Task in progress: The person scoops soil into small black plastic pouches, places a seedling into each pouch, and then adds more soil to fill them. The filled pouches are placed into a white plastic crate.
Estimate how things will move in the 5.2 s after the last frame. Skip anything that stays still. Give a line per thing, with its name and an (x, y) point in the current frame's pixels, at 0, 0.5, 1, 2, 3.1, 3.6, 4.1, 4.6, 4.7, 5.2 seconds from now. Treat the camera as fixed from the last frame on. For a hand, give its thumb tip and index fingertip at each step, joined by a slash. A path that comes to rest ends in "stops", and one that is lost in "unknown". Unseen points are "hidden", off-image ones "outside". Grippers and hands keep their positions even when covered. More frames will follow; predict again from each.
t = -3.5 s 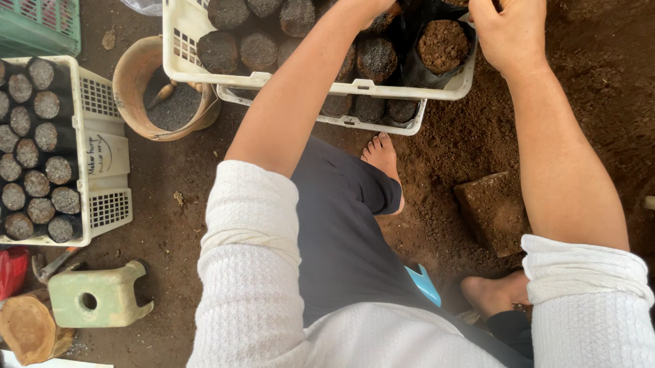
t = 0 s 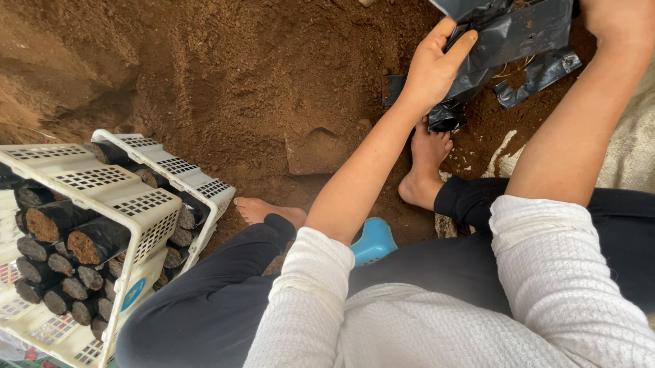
black plastic pouch: (501, 29) (513, 15) (393, 35) (295, 107) (298, 107) (304, 103) (317, 98) (321, 97) (320, 98) (325, 91)
left hand: (473, 37)/(473, 14) (507, 35)/outside (370, 48)/(355, 75) (286, 122)/(263, 125) (289, 103)/(265, 109) (289, 104)/(275, 114) (306, 100)/(295, 108) (312, 104)/(304, 114) (312, 104)/(305, 115) (311, 107)/(299, 93)

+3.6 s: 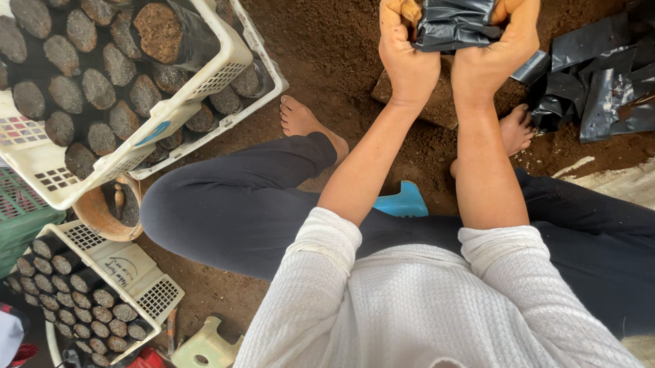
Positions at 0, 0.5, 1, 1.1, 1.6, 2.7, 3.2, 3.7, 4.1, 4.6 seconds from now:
black plastic pouch: (455, 25) (450, 31) (448, 33) (445, 34) (448, 31) (437, 21) (445, 11) (454, 2) (440, 51) (422, 66)
left hand: (436, 17)/(419, 18) (433, 28)/(419, 29) (428, 36)/(416, 43) (427, 37)/(415, 45) (425, 40)/(430, 15) (412, 19)/(434, 3) (413, 11)/(421, 1) (426, 9)/outside (418, 55)/(441, 21) (404, 74)/(418, 40)
right hand: (478, 7)/(495, 24) (477, 24)/(490, 28) (468, 32)/(481, 37) (465, 32)/(479, 41) (464, 40)/(474, 31) outside outside outside (451, 28)/(468, 2) (468, 3)/(443, 30)

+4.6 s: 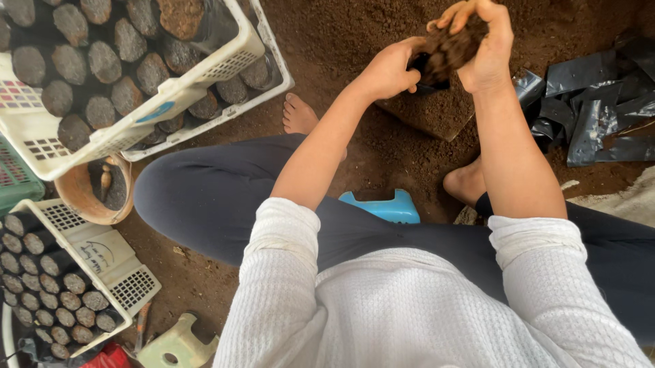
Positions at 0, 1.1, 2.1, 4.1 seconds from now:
black plastic pouch: (430, 70) (436, 59) (451, 59) (459, 87)
left hand: (412, 75)/(428, 45) (379, 26)/(427, 22) (391, 26)/(440, 13) (496, 40)/(497, 23)
right hand: (484, 5)/(458, 30) (434, 59)/(437, 47) (459, 47)/(457, 38) (523, 43)/(506, 53)

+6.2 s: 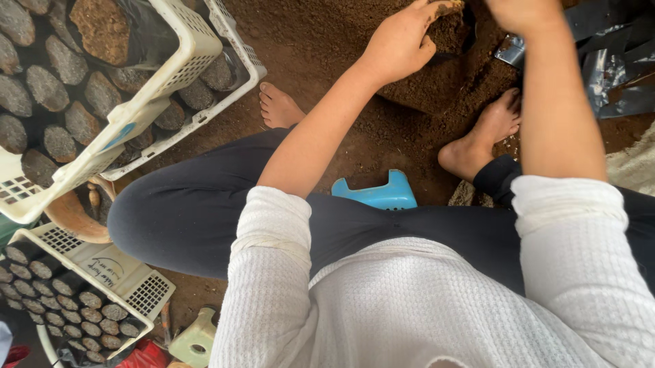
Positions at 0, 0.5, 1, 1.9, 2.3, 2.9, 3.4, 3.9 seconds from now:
black plastic pouch: (450, 31) (456, 31) (456, 31) (442, 40) (431, 47) (436, 38) (438, 27) (440, 29)
left hand: (421, 41)/(442, 7) (432, 32)/(454, 9) (440, 28)/outside (423, 38)/(441, 10) (420, 41)/outside (417, 43)/(413, 62) (431, 53)/(433, 72) (426, 20)/(409, 31)

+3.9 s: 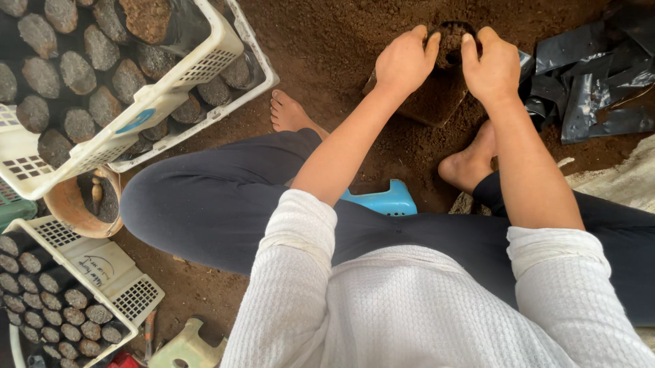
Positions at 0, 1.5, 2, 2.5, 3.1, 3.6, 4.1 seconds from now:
black plastic pouch: (451, 45) (456, 41) (434, 40) (434, 46) (440, 51) (442, 49) (452, 18)
left hand: (438, 36)/(420, 46) (450, 47)/(459, 37) (402, 37)/(399, 11) (418, 42)/(402, 33) (415, 47)/(411, 46) (421, 42)/(415, 46) outside
right hand: (464, 36)/(478, 49) outside outside/(463, 5) (462, 27)/(470, 32) (467, 44)/(473, 60) (476, 35)/(469, 32) outside

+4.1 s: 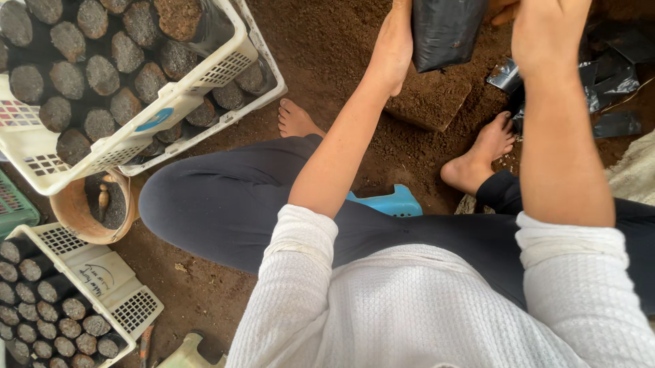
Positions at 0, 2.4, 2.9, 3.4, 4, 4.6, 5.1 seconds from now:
black plastic pouch: (447, 31) hidden hidden outside stops
flat black plastic pouch: hidden hidden hidden hidden (558, 71) (541, 21) outside

